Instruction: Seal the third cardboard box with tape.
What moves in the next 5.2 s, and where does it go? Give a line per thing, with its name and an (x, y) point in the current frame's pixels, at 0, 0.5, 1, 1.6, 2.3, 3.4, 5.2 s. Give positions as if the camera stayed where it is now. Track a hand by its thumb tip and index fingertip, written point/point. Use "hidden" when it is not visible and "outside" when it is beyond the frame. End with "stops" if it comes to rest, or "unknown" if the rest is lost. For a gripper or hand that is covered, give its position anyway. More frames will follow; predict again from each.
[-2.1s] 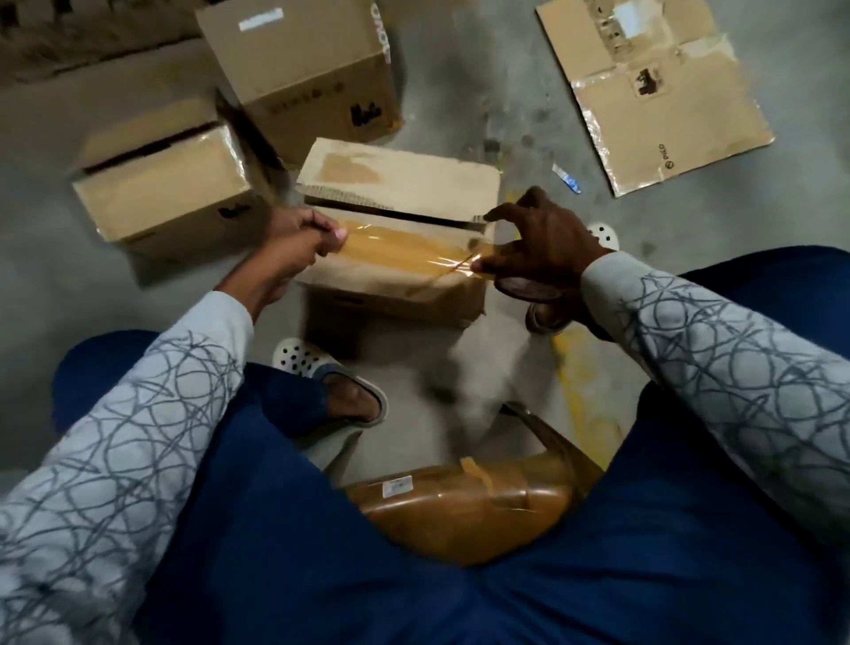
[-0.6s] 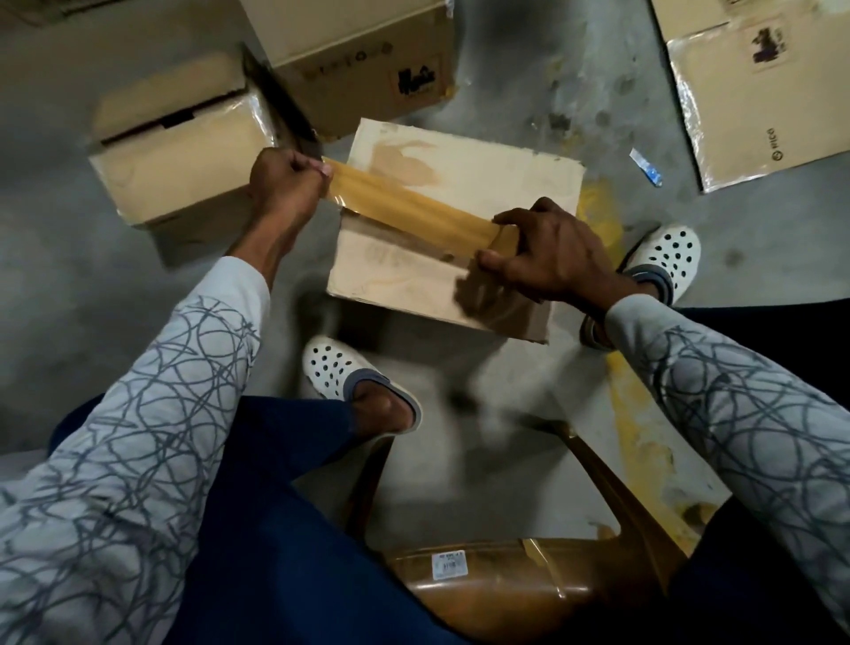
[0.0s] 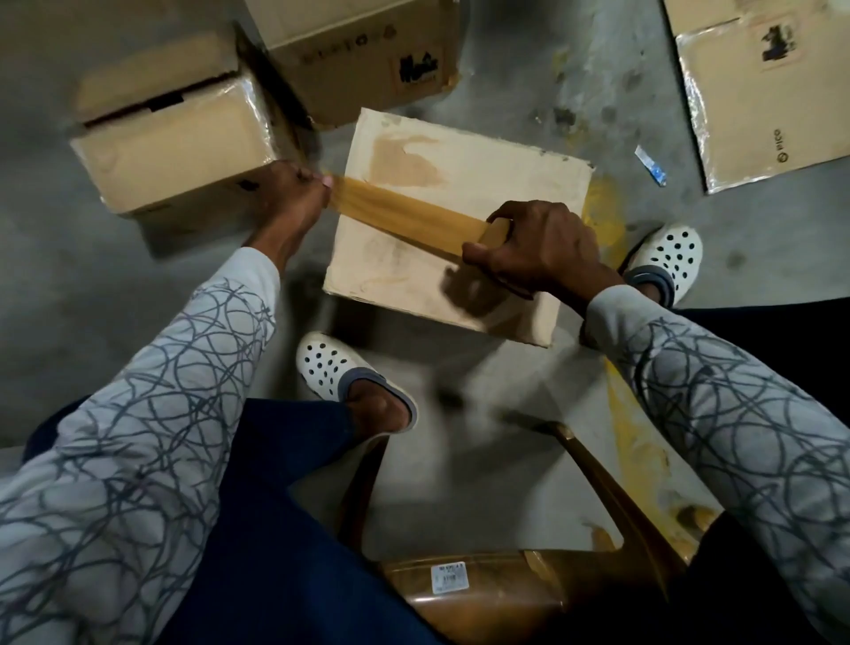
pale stained cardboard box: (454, 226) (454, 226) (454, 226) (454, 226) (454, 226) (454, 226) (434, 184)
roll of brown packing tape: (505, 250) (509, 252) (511, 238) (598, 256) (597, 265) (601, 283) (527, 327)
left hand: (329, 175)/(325, 181) (353, 190)/(341, 169) (358, 220)/(340, 198) (357, 218)/(339, 194) (366, 216)/(342, 195) (544, 329)/(572, 263) (532, 319)/(502, 304)
right hand: (464, 243)/(491, 220) (460, 242)/(509, 212) (530, 248)/(493, 211) (607, 260)/(575, 226) (617, 277)/(569, 232) (596, 310)/(604, 255) (655, 218)/(660, 200)

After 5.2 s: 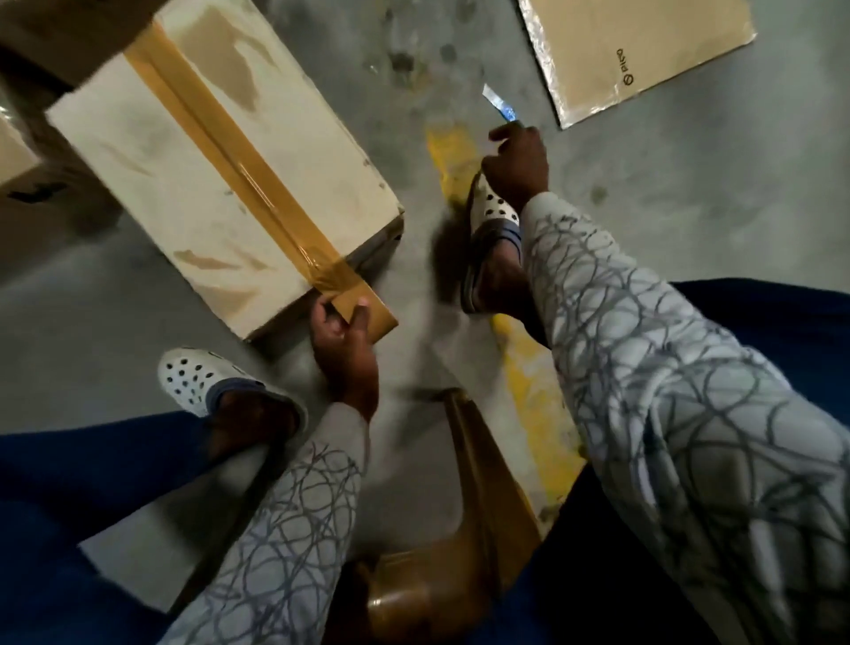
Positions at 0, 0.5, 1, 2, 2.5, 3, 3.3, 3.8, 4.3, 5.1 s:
pale stained cardboard box: (223, 166) hidden hidden (277, 176) (277, 176) (277, 176) (277, 176) (277, 176) (277, 176) (278, 187)
roll of brown packing tape: (363, 313) hidden hidden (351, 370) (343, 391) (377, 402) (390, 379) (370, 377) (352, 430) (343, 446)
blue utility knife: (501, 105) hidden hidden (308, 270) (399, 282) hidden hidden hidden hidden hidden

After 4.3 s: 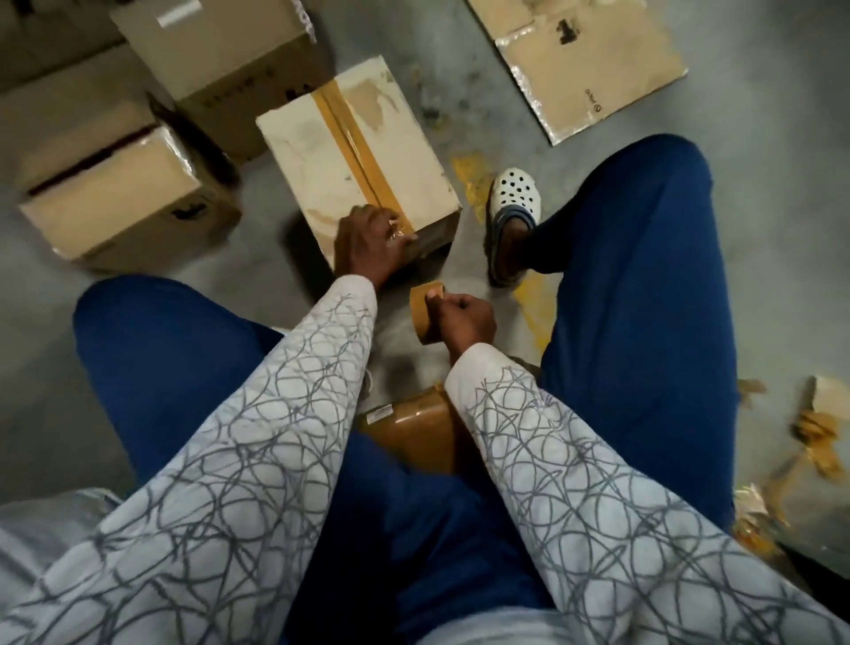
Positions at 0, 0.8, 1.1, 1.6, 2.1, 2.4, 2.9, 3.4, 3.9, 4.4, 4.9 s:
pale stained cardboard box: (359, 165) (363, 177) (363, 177) (373, 192) (385, 193) stops
roll of brown packing tape: (426, 313) (423, 315) (430, 305) (441, 299) (434, 263) (433, 272) (427, 280) (425, 277) (441, 268) (420, 234) (419, 208)
blue utility knife: hidden hidden hidden hidden (463, 274) (460, 276) (448, 280) (443, 277) (458, 270) (456, 247) (462, 223)
left hand: (404, 239)/(390, 227) (345, 242)/(307, 252) (356, 266)/(340, 273) (387, 289)/(374, 282) (402, 208)/(411, 221) (429, 279)/(425, 251) (411, 274)/(419, 251) (408, 270)/(408, 267) (422, 273)/(425, 267) (395, 241)/(395, 212) (400, 229)/(399, 221)
right hand: (430, 291)/(438, 298) (422, 297)/(430, 300) (437, 292)/(443, 299) (450, 287)/(457, 290) (449, 282)/(447, 272) (441, 280)/(440, 272) (434, 289)/(433, 282) (430, 294)/(431, 277) (443, 286)/(443, 268) (433, 267)/(432, 252) (440, 253)/(441, 239)

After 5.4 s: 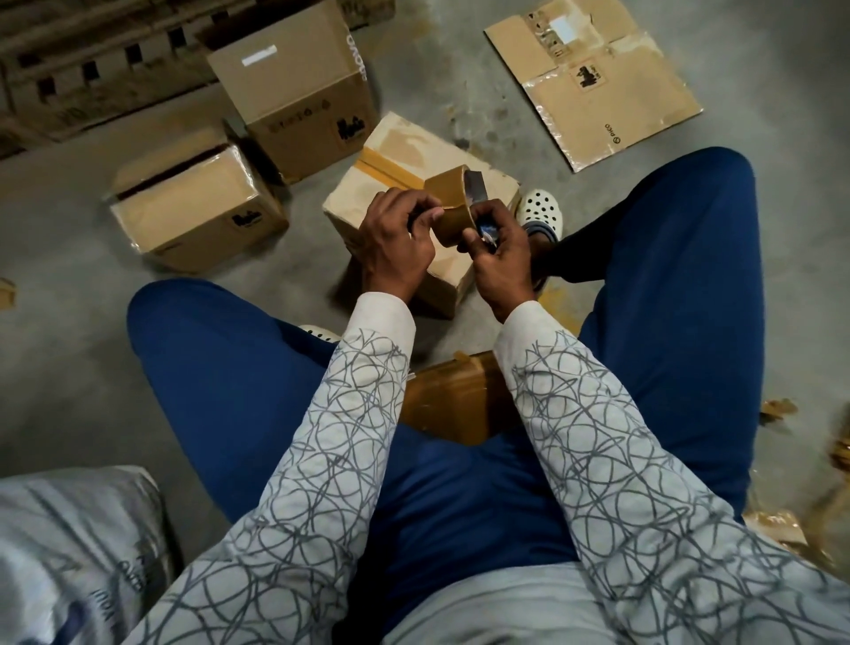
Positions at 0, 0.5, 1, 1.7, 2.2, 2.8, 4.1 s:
roll of brown packing tape: (450, 205) (462, 222) (457, 208) (456, 208) (458, 217) (451, 233) (443, 255)
blue utility knife: (485, 219) (493, 232) (490, 222) (487, 220) (486, 219) (477, 224) (470, 248)
left hand: (430, 208)/(429, 208) (438, 225)/(441, 225) (435, 209)/(434, 197) (430, 211)/(431, 209) (432, 218)/(428, 219) (443, 255)/(429, 232) (426, 238)/(421, 236)
right hand: (469, 239)/(467, 222) (475, 250)/(477, 236) (473, 239)/(474, 222) (472, 236)/(471, 220) (475, 244)/(473, 228) (474, 256)/(466, 236) (451, 251)/(453, 243)

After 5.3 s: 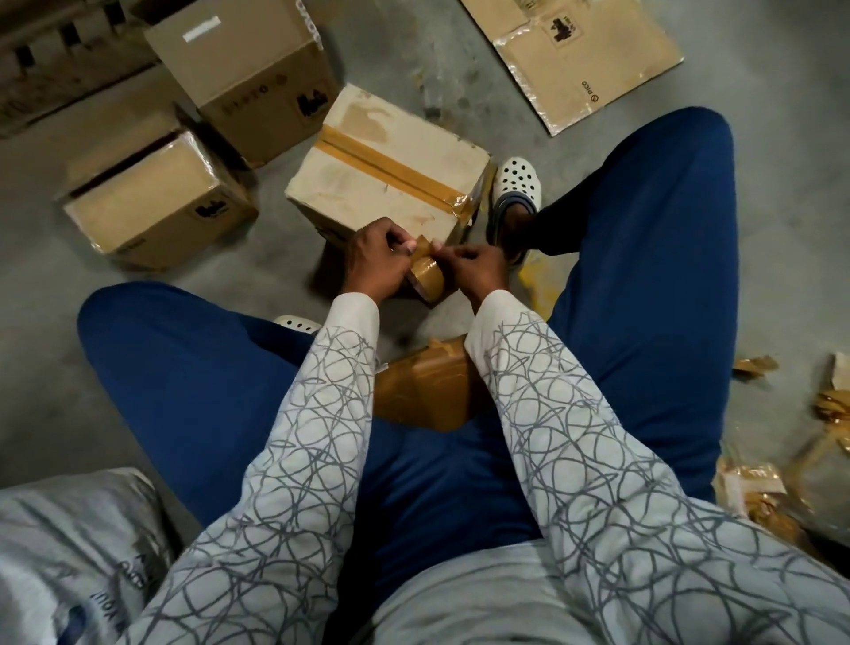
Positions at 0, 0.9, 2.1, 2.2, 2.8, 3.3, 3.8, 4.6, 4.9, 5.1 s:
pale stained cardboard box: (389, 173) (387, 175) (316, 156) (314, 147) (307, 143) stops
roll of brown packing tape: (428, 277) (365, 282) (364, 264) (376, 268) (366, 238) (372, 125) (370, 129) (384, 111) stops
blue utility knife: hidden hidden (422, 124) (418, 127) (396, 189) (403, 103) (399, 110) (417, 101) stops
left hand: (411, 245)/(406, 245) (390, 270)/(396, 259) (380, 262)/(382, 262) (367, 263)/(367, 263) (350, 205)/(348, 199) (359, 85)/(353, 79) (368, 77)/(364, 74) (378, 52)/(374, 47) (384, 45)/(381, 45) (378, 40)/(369, 40)
right hand: (426, 240)/(436, 260) (450, 214)/(461, 219) (375, 161)/(396, 152) (373, 166)/(394, 154) (367, 201)/(381, 232) (378, 114)/(381, 133) (375, 118)/(372, 137) (386, 103)/(388, 117) stops

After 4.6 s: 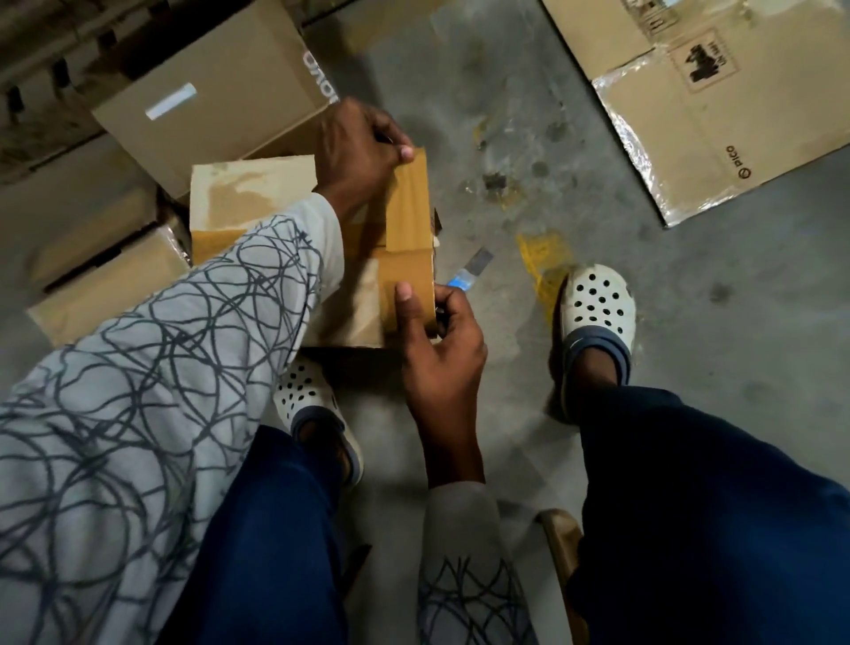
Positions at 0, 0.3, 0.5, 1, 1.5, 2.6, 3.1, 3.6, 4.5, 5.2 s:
roll of brown packing tape: (406, 293) (405, 278) (405, 276) (412, 282) (410, 362) (402, 425) (399, 424) (405, 444) (399, 424) (391, 466)
blue utility knife: (465, 277) (469, 269) (469, 270) (463, 284) (464, 347) hidden (434, 418) (455, 429) (443, 413) (467, 418)
left hand: (414, 153)/(408, 143) (424, 140)/(420, 137) (415, 131)/(404, 124) (427, 174)/(439, 152) (424, 191)/(437, 164) (421, 206)/(430, 164) (425, 258)/(411, 194) (415, 363)/(385, 290) (433, 196)/(431, 184) (391, 456)/(384, 479)
right hand: (409, 287)/(413, 295) (409, 281)/(417, 278) (409, 280)/(416, 279) (416, 290)/(409, 305) (407, 348)/(414, 359) (398, 398)/(404, 403) (396, 412)/(392, 425) (403, 424)/(403, 438) (396, 414)/(400, 433) (405, 432)/(417, 434)

